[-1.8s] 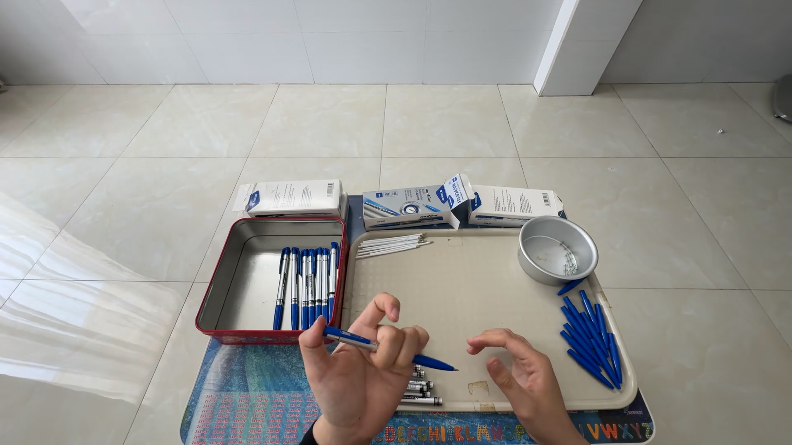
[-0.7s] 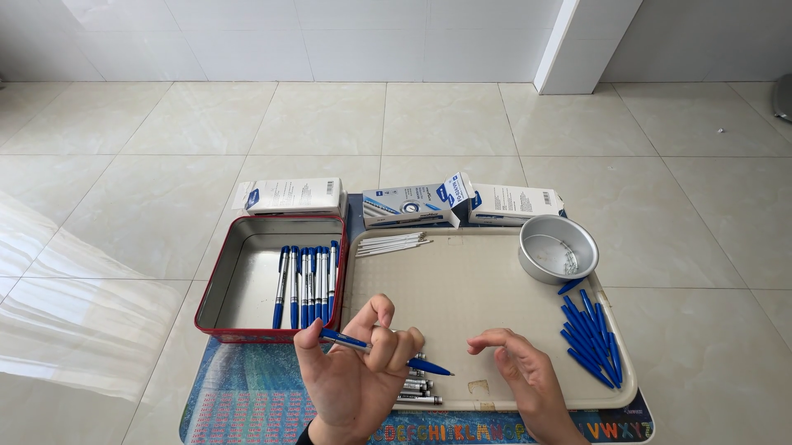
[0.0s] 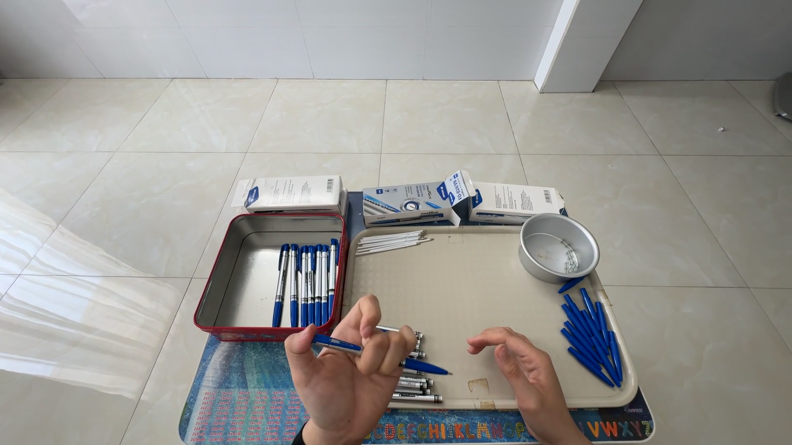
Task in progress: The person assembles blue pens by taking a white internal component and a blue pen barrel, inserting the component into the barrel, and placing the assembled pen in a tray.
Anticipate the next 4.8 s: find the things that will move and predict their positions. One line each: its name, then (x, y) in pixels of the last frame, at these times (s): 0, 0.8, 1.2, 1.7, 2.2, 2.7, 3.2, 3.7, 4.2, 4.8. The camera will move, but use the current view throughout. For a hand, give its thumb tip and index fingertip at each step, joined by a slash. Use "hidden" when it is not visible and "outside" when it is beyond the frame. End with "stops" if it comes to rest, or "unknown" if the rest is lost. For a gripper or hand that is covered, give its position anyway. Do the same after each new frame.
blue and white click pen: (377, 355) (296, 274) (290, 271) (278, 280) (290, 286) stops
white ink refill: hidden hidden hidden hidden hidden hidden (397, 246) (405, 233) (525, 305) (525, 305)
left hand: (310, 322)/(364, 336) (299, 266)/(283, 245) (301, 262)/(287, 255) (300, 272)/(287, 276) (372, 257)/(376, 249) (377, 254)/(378, 257) (376, 259)/(378, 261) (377, 265)/(384, 256) (512, 326)/(519, 320) (515, 325)/(523, 319)
right hand: (496, 343)/(466, 347) (532, 351)/(510, 369) outside/(633, 404) (657, 271)/(611, 281) (556, 255)/(541, 247) (557, 266)/(543, 254) (555, 265)/(551, 259) (560, 254)/(554, 251) (569, 266)/(555, 270) (563, 281)/(548, 276)

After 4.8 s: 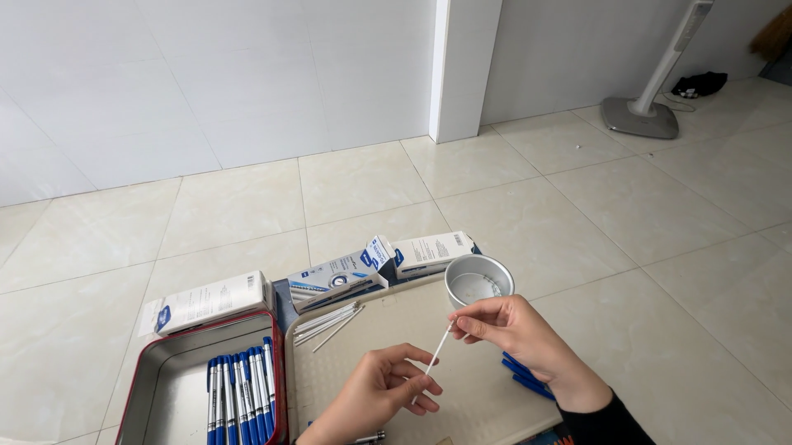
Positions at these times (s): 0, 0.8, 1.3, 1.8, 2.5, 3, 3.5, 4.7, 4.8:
white ink refill: (436, 355) (429, 352) (435, 363) (436, 365) (401, 345) (389, 323) (382, 338) hidden hidden
blue pen barrel: hidden (526, 395) (497, 370) (491, 373) (425, 344) (406, 326) (410, 332) (397, 343) (396, 343)
white pen upper body with blue clicker: hidden hidden hidden hidden hidden (342, 426) (354, 393) (341, 360) (341, 360)
small metal spring: (450, 325) (444, 333) (456, 361) (457, 365) hidden hidden hidden hidden hidden
left hand: (430, 378)/(437, 369) (421, 371)/(427, 365) (411, 366)/(422, 365) (414, 368)/(425, 368) (389, 346)/(398, 346) (357, 370)/(352, 348) (371, 395)/(364, 388) (361, 354)/(363, 350) (361, 354)/(363, 350)
right hand: (457, 323)/(447, 321) (518, 401)/(517, 392) (493, 377)/(492, 370) (485, 379)/(486, 376) (418, 350)/(415, 343) (403, 335)/(396, 324) (405, 338)/(396, 332) (387, 354)/(379, 345) (387, 354)/(380, 344)

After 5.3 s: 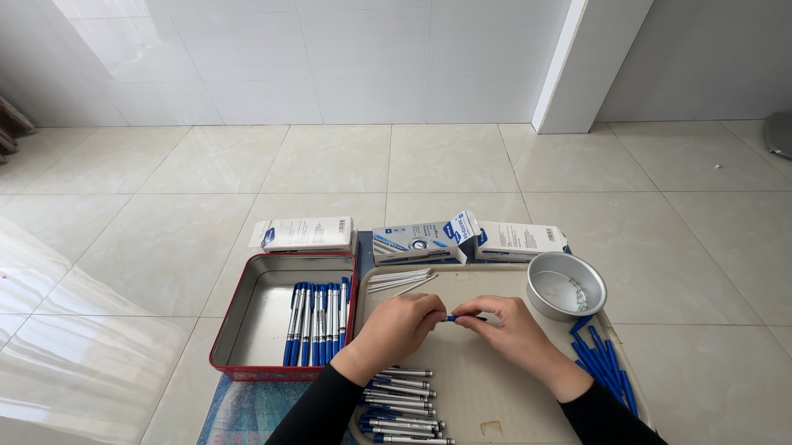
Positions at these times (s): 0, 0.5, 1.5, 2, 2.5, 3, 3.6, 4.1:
left hand: (442, 313)/(441, 316) (457, 324)/(451, 323) (453, 319)/(444, 313) stops
right hand: (458, 321)/(452, 316) (455, 317)/(464, 318) (459, 313)/(459, 332) (459, 307)/(459, 327) (457, 317)/(450, 312) (459, 314)/(453, 317) stops

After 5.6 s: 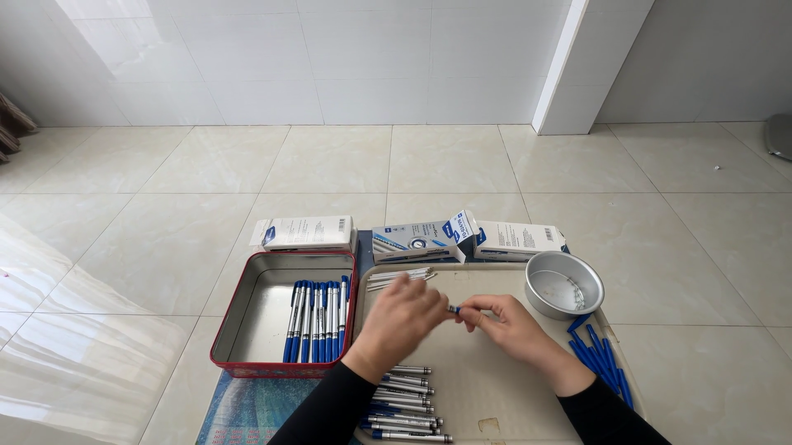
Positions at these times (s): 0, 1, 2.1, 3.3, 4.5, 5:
blue pen barrel: (467, 311) (430, 338) (428, 341) (425, 336) (399, 315) hidden
white pen upper body with blue clicker: (423, 308) (388, 294) (388, 292) (386, 288) (353, 274) (288, 261)
left hand: (448, 312)/(444, 297) (378, 268)/(429, 263) (379, 268)/(432, 258) (369, 266)/(423, 261) (329, 253)/(379, 250) (296, 259)/(294, 269)
right hand: (460, 310)/(463, 330) (460, 305)/(449, 298) (459, 307)/(448, 300) (457, 308)/(447, 301) (456, 310)/(447, 307) (459, 313)/(450, 310)

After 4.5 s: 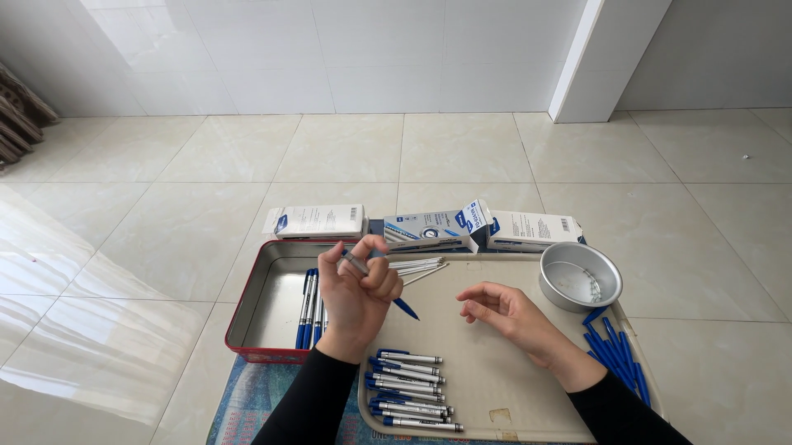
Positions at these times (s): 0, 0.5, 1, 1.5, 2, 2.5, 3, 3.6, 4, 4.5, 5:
blue pen barrel: (406, 308) hidden hidden hidden (302, 327) stops
white pen upper body with blue clicker: (360, 266) (295, 252) (294, 284) (298, 284) (303, 289) stops
white ink refill: (424, 274) (424, 274) (424, 274) (424, 274) (424, 274) (424, 274) (420, 273) (420, 278) (413, 280) (424, 280) (448, 278)
small metal spring: hidden hidden hidden hidden hidden hidden hidden hidden hidden (560, 270) (473, 281)
round metal bowl: (580, 277) (580, 277) (580, 277) (580, 277) (580, 277) (580, 277) (580, 277) (580, 277) (570, 278) (552, 285) (561, 274)
left hand: (335, 245)/(386, 242) (303, 249)/(301, 260) (310, 286)/(300, 289) (305, 285)/(295, 287) (392, 285)/(407, 277) (407, 292)/(411, 284) (401, 293)/(403, 288) (405, 296)/(409, 291) (407, 294)/(409, 290) (407, 292)/(410, 283) (409, 290)/(422, 286)
right hand: (465, 304)/(455, 300) (467, 307)/(458, 303) (465, 310)/(458, 307) (566, 328)/(563, 327) (604, 334)/(609, 340) (580, 281)/(570, 281) (591, 270)/(593, 271) (584, 283)/(592, 273) (573, 279)/(581, 274) (558, 274)/(559, 273) (485, 285)/(471, 284)

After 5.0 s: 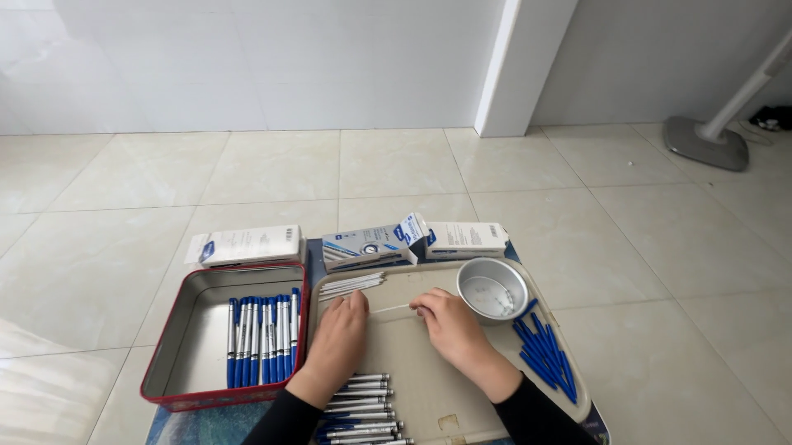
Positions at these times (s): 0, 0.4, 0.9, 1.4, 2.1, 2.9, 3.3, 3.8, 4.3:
white ink refill: (385, 309) (386, 285) (388, 293) (385, 299) (396, 314) (394, 303) (393, 303) (392, 308) (382, 299)
blue pen barrel: hidden hidden hidden hidden (535, 371) (529, 372) (484, 402) (466, 372) (427, 301)
small metal spring: (412, 305) (416, 302) (421, 298) (416, 297) (413, 308) (410, 297) (412, 297) (414, 302) (401, 294)
left hand: (349, 321)/(362, 315) (355, 308)/(365, 298) (358, 301)/(370, 292) (359, 300)/(371, 290) (381, 315)/(385, 315) (383, 306)/(384, 308) (384, 303)/(384, 306) (386, 307)/(387, 307) (364, 305)/(377, 295)
right hand: (424, 308)/(410, 308) (423, 308)/(421, 309) (420, 306)/(417, 298) (419, 305)/(414, 298) (416, 321)/(414, 295) (526, 380)/(528, 370) (499, 389)/(492, 390) (469, 376)/(468, 371) (433, 302)/(428, 301)

